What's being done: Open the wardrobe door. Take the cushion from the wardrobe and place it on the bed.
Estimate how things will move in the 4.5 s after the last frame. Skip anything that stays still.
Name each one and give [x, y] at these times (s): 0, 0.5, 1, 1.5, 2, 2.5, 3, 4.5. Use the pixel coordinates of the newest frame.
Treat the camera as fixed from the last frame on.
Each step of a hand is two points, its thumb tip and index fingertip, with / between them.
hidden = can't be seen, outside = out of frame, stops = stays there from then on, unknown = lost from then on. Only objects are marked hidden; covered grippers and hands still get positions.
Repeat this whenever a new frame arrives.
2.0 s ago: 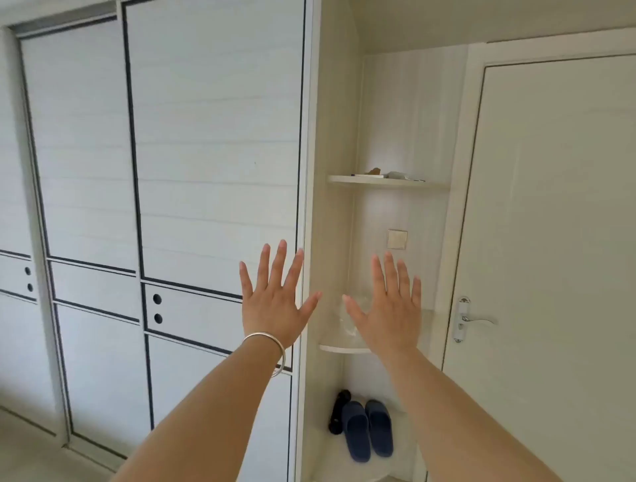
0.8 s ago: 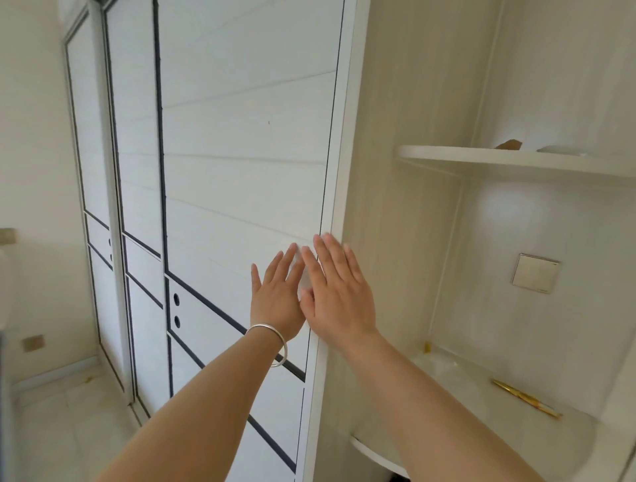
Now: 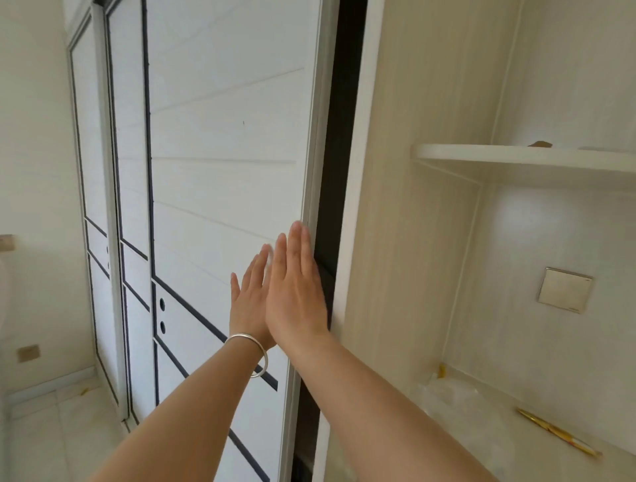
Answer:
white sliding wardrobe door with black trim: [221, 224] [189, 211] [164, 204] [150, 202] [139, 200] [133, 195] stops
gray cushion with blue quilted panel: hidden [271, 264] [271, 264] [271, 264] [271, 264] [271, 264] [271, 264] [277, 278]
left hand: [297, 289]/[276, 244] [241, 259]/[229, 227] [202, 238]/[192, 213] [192, 239]/[173, 209] [180, 234]/[160, 207] [172, 230]/[155, 204] [180, 233]/[171, 209] [245, 262]/[219, 277]
right hand: [274, 270]/[286, 227] [230, 235]/[250, 232] [188, 220]/[210, 224] [171, 212]/[192, 215] [160, 210]/[180, 215] [155, 207]/[174, 213] [171, 215]/[179, 222] [291, 248]/[304, 260]

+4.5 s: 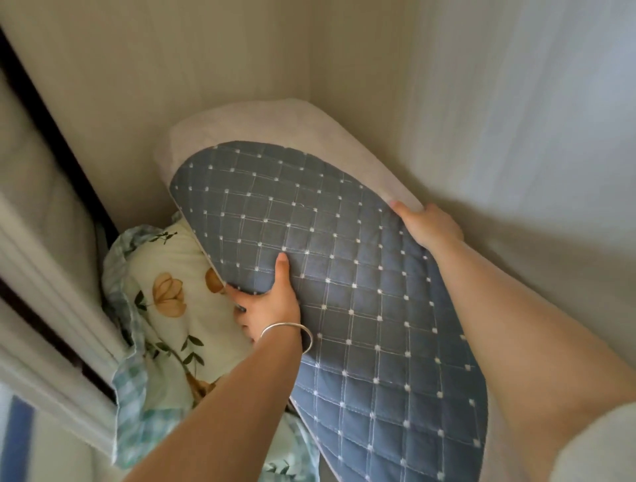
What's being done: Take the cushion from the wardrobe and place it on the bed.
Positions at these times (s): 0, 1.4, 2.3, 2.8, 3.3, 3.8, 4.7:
gray cushion with blue quilted panel: [363, 293] hidden hidden outside outside outside outside

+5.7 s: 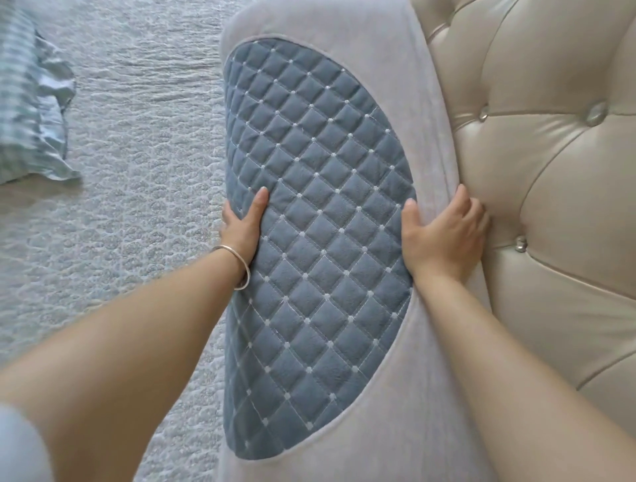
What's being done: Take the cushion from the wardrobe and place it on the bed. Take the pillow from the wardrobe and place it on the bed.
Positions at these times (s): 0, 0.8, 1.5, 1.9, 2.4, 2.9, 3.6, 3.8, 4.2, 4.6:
gray cushion with blue quilted panel: [338, 244] [320, 215] stops
left hand: [268, 184]/[232, 194] [101, 335]/[128, 316] unknown
right hand: [414, 200]/[467, 185] [198, 348]/[213, 340] unknown

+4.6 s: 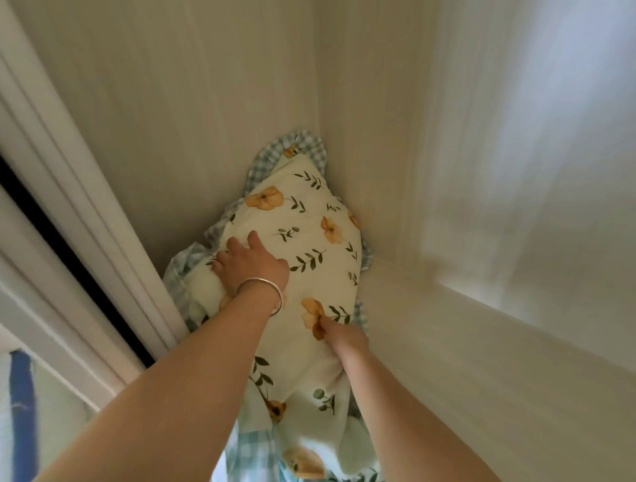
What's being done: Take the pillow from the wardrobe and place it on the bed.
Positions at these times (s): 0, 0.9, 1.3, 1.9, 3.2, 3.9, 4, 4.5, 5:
floral pillow with checkered ruffle: [288, 293] [394, 415] [387, 413] [385, 411] hidden outside outside outside outside
left hand: [274, 261]/[250, 234] [339, 334]/[319, 327] [333, 345]/[283, 347] [339, 326]/[316, 339] unknown
right hand: [323, 316]/[331, 331] [487, 447]/[501, 448] [427, 337]/[474, 351] [429, 336]/[447, 351] unknown

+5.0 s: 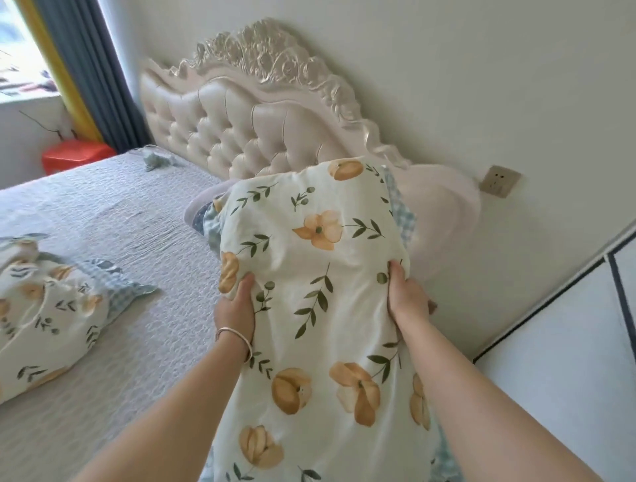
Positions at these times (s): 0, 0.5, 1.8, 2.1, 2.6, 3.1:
floral pillow with checkered ruffle: [320, 318] [306, 234] [285, 214] [285, 215] [283, 198] [283, 198]
left hand: [248, 274]/[250, 285] [252, 212]/[250, 227] [270, 212]/[242, 208] [272, 221]/[247, 217] [243, 207]/[234, 202] [151, 348]/[124, 347]
right hand: [396, 259]/[394, 274] [338, 188]/[348, 201] [284, 196]/[282, 184] [288, 194]/[287, 186] [260, 191]/[258, 194] [185, 273]/[170, 279]

